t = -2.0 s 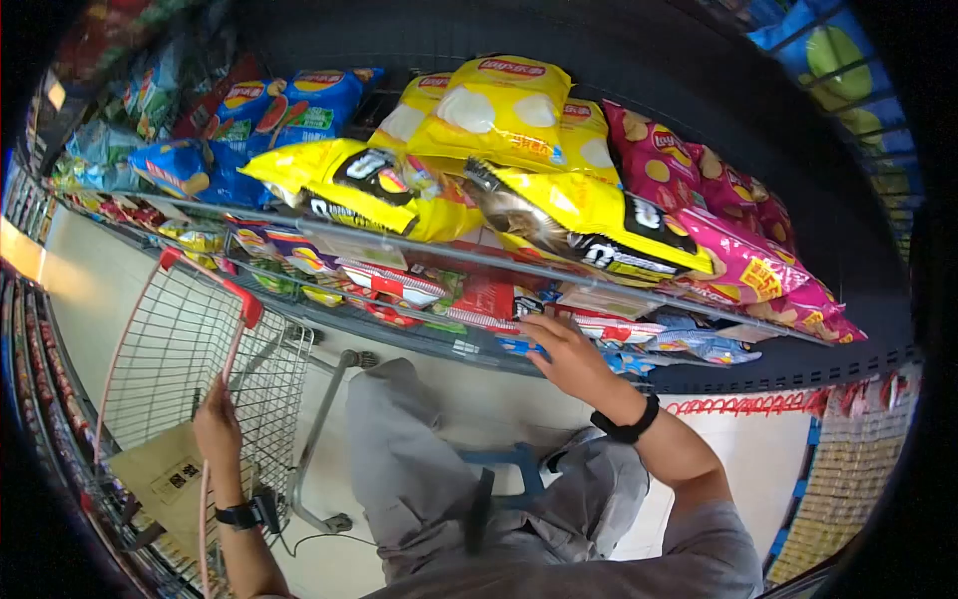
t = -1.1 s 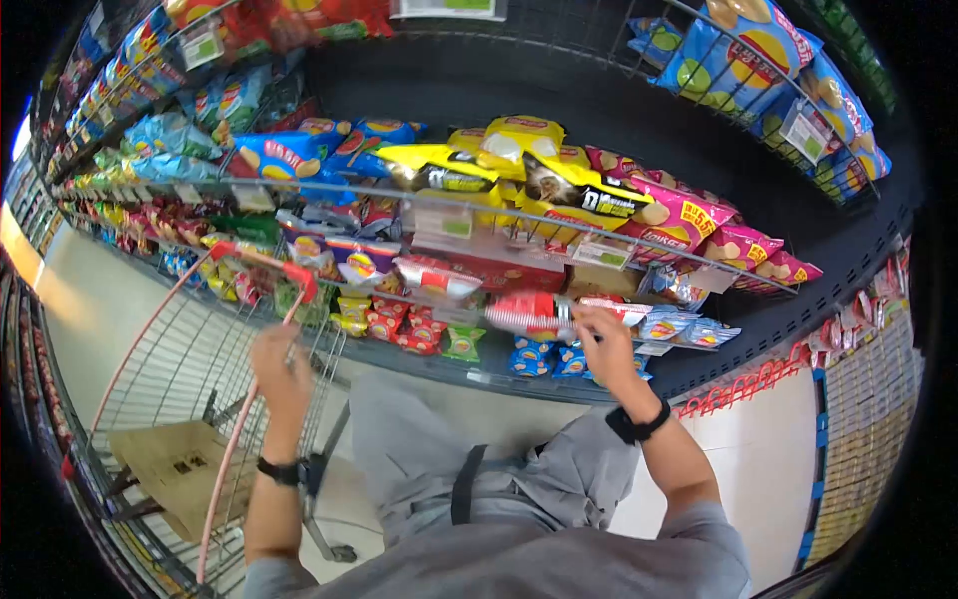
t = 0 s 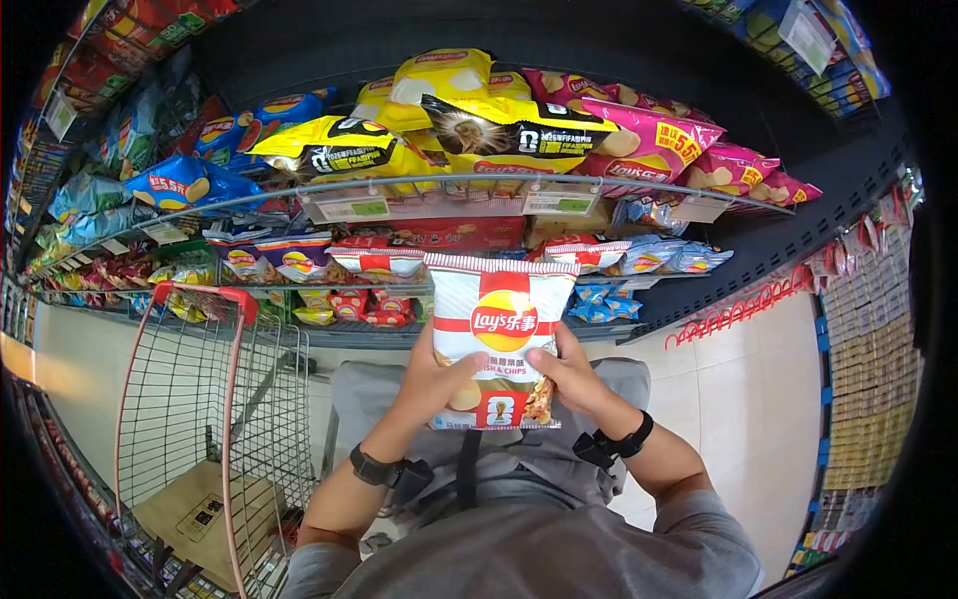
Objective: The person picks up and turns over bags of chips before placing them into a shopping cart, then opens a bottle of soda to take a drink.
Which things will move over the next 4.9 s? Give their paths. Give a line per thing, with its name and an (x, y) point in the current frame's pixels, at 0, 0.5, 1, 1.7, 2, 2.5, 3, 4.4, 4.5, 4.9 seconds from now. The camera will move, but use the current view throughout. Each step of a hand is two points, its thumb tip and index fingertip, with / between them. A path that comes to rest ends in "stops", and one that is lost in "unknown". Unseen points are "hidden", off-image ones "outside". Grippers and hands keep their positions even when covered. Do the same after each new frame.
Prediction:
white and red Lay's chip bag: (498, 341) (507, 316) (485, 353) (497, 334) (501, 334) (443, 294) (100, 389) (223, 431) stops
white and red Lay's chip bag: (377, 264) (377, 264) (377, 264) (377, 264) (377, 264) (377, 264) (377, 264) (390, 258) (401, 258) (432, 288)
left hand: (484, 357)/(466, 316) (502, 384)/(487, 329) (465, 370)/(448, 332) (462, 326)/(454, 306) (473, 338)/(455, 312) (409, 339)/(382, 297) (144, 370)/(135, 347) (246, 398)/(238, 369) (250, 401)/(243, 373) (257, 390)/(249, 361)
right hand: (526, 352)/(524, 319) (517, 350)/(530, 308) (531, 362)/(542, 296) (522, 348)/(513, 318) (527, 334)/(515, 316) (450, 342)/(468, 276) (178, 341)/(189, 290) (437, 249)/(436, 242) (449, 249)/(445, 242) (494, 276)/(489, 269)

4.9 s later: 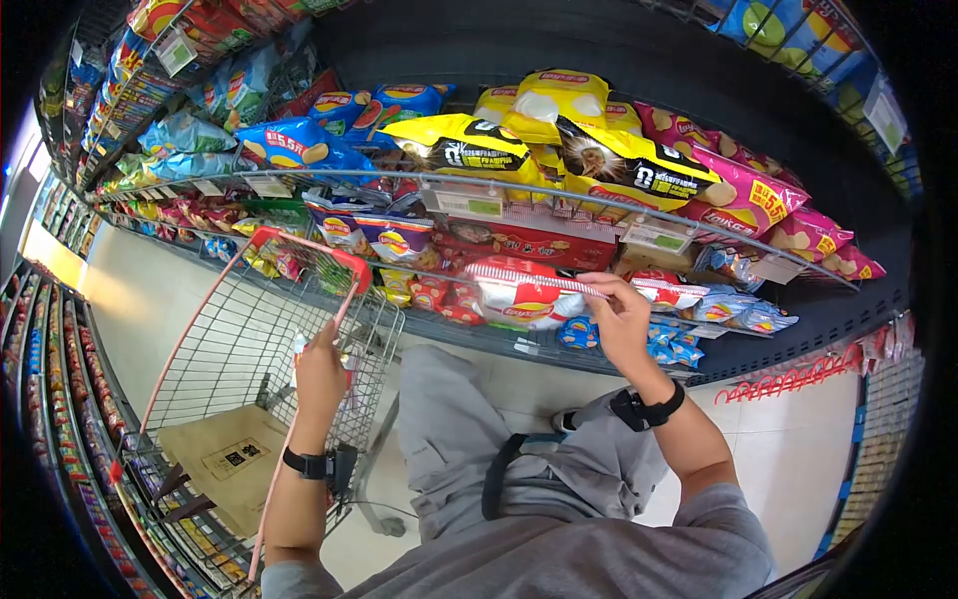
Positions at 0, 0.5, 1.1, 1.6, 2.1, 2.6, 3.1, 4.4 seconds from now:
white and red Lay's chip bag: (527, 294) (539, 334) (564, 351) (557, 348) (569, 330) (543, 364) (541, 373) (543, 347)
wire shopping cart with red trim: (259, 389) (264, 383) (279, 382) stops
left hand: (332, 351)/(331, 323) (380, 354)/(352, 314) (554, 340)/(547, 311) (541, 372)/(535, 342) (564, 387)/(549, 333) (536, 387)/(530, 347) (539, 387)/(532, 354) (538, 355)/(527, 333)
right hand: (586, 294)/(584, 287) (605, 316)/(602, 312) (612, 365)/(608, 330) (582, 368)/(580, 342) (574, 366)/(597, 325) (600, 362)/(612, 314) (588, 381)/(598, 336) (584, 349)/(570, 342)

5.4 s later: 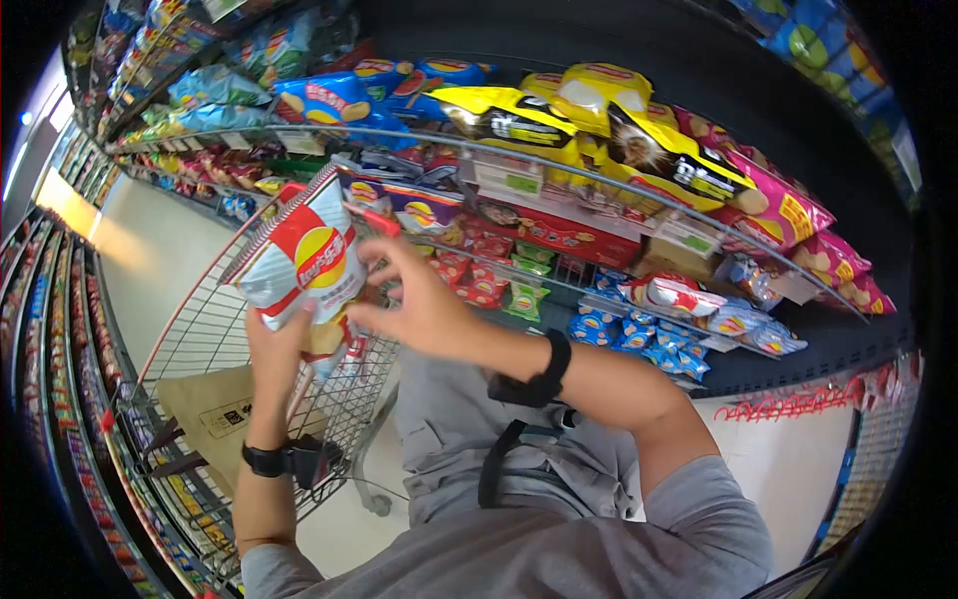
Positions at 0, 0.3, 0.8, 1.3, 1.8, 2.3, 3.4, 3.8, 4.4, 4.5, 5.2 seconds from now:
white and red Lay's chip bag: (304, 267) (273, 309) (338, 352) stops
purple and blue Lay's chip bag: (424, 211) (424, 211) (419, 212) (455, 235) (587, 372) (581, 358) (585, 340) (541, 318) (570, 369) (575, 366) (560, 337)
left hand: (311, 307)/(289, 282) (260, 343)/(215, 301) (407, 364)/(411, 356) (428, 316)/(419, 282) (570, 349)/(570, 328) (575, 361)/(567, 325) (548, 345)/(537, 314) (549, 337)/(537, 311) (555, 391)/(555, 336) (564, 396)/(557, 325) (551, 331)/(528, 305)
right hand: (358, 322)/(363, 250) (297, 317)/(290, 271) (443, 207)/(455, 180) (500, 231)/(504, 227) (666, 350)/(665, 321) (612, 363)/(616, 340) (604, 349)/(606, 335) (571, 389)/(592, 329) (614, 352)/(613, 345) (617, 347)/(616, 341) (595, 342)/(579, 337)

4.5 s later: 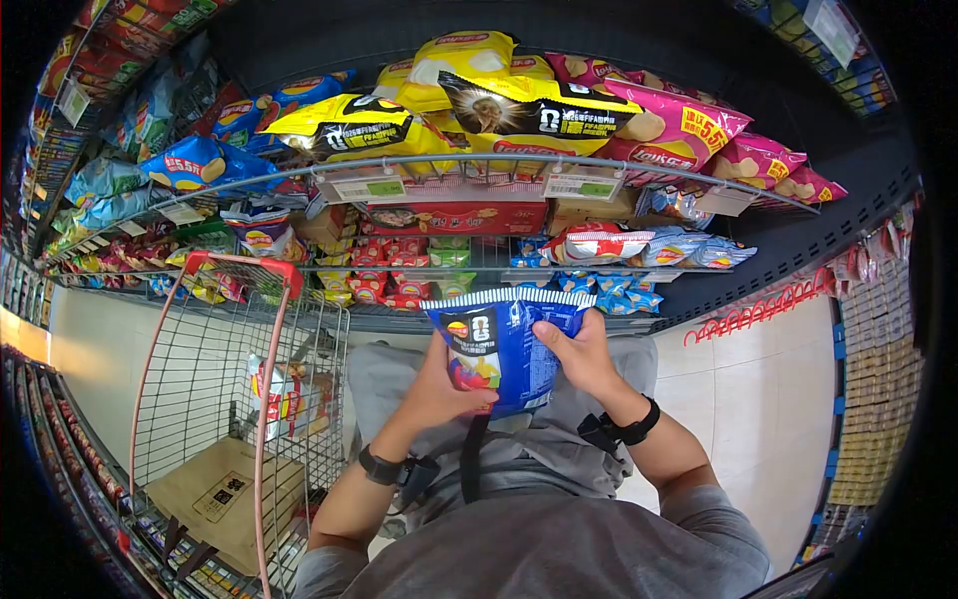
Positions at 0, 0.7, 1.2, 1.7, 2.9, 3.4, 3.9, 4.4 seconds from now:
purple and blue Lay's chip bag: (506, 352) (486, 325) (408, 290) (202, 361) (307, 461) stops
white and red Lay's chip bag: (602, 243) (602, 243) (602, 243) (602, 243) (602, 243) (602, 243) (565, 244) (511, 357)
left hand: (497, 391)/(468, 320) (466, 326)/(440, 304) (399, 359)/(343, 292) (209, 422)/(161, 395) (451, 380)/(457, 364) (505, 384)/(513, 370) (489, 377)/(495, 355) (493, 354)/(486, 313)
right hand: (536, 326)/(535, 318) (514, 324)/(500, 322) (424, 341)/(429, 263) (211, 392)/(197, 340) unknown

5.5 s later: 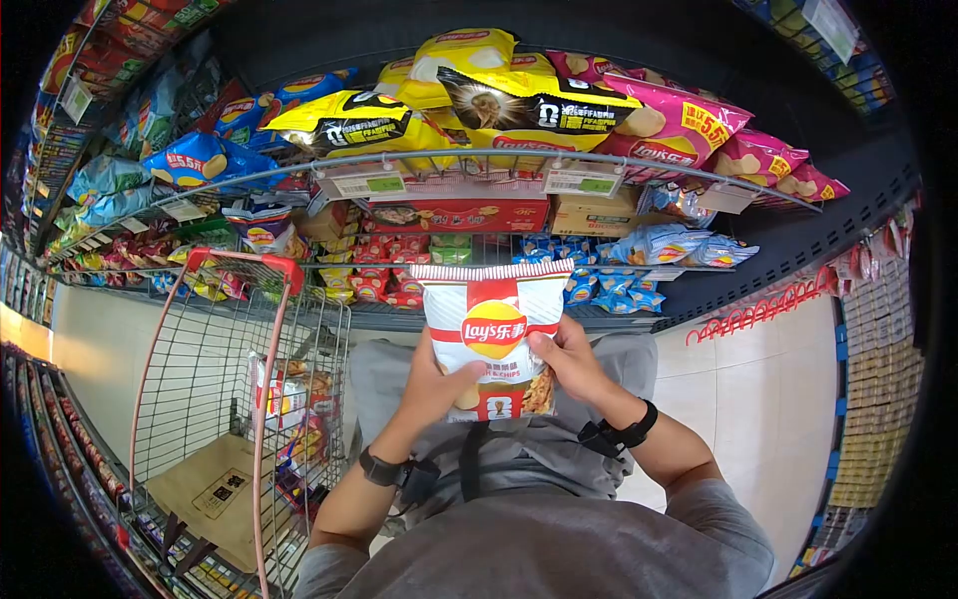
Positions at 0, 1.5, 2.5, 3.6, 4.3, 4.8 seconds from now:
white and red Lay's chip bag: (494, 338) (479, 340) (477, 328) (219, 346) (292, 341) (292, 341)
left hand: (482, 364)/(460, 319) (455, 358)/(439, 325) (455, 332)/(446, 316) (216, 397)/(173, 378) (360, 416)/(361, 404) (359, 410)/(359, 399)
right hand: (530, 336)/(520, 312) (512, 359)/(516, 294) (504, 336)/(493, 323) (223, 360)/(207, 306) (286, 219)/(296, 209) (312, 207)/(313, 204)

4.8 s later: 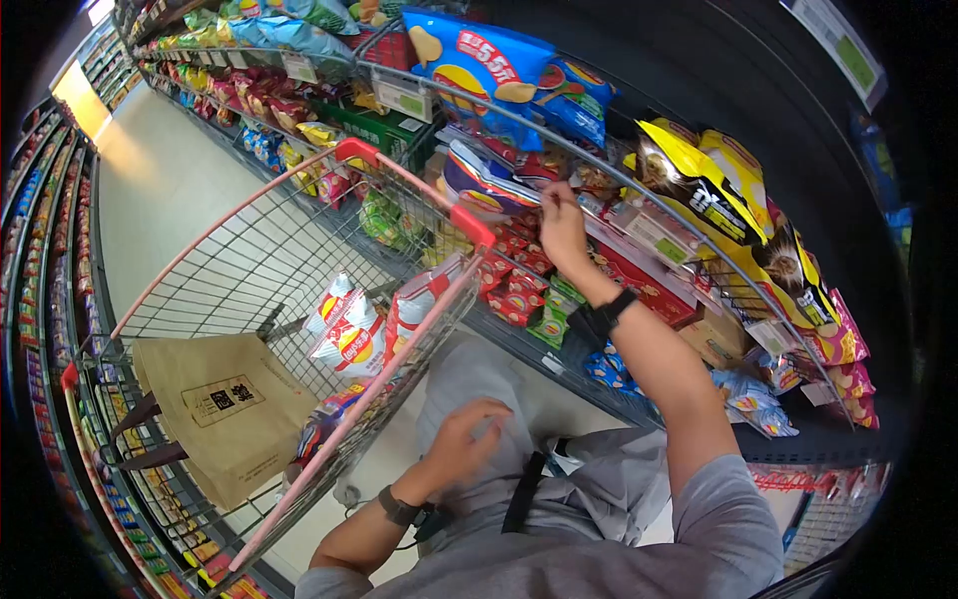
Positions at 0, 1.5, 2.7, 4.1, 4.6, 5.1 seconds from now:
purple and blue Lay's chip bag: (491, 180) (648, 427) (664, 414) (647, 440) (636, 418) (648, 404)
left hand: (498, 426)/(506, 416) (630, 435)/(629, 400) (633, 408)/(629, 377) (625, 452)/(629, 422) (623, 418)/(614, 400) (618, 411)/(608, 379)
right hand: (543, 197)/(542, 194) (669, 428)/(670, 408) (669, 427)/(670, 408) (687, 433)/(682, 412) (655, 425)/(639, 416) (659, 428)/(658, 404)

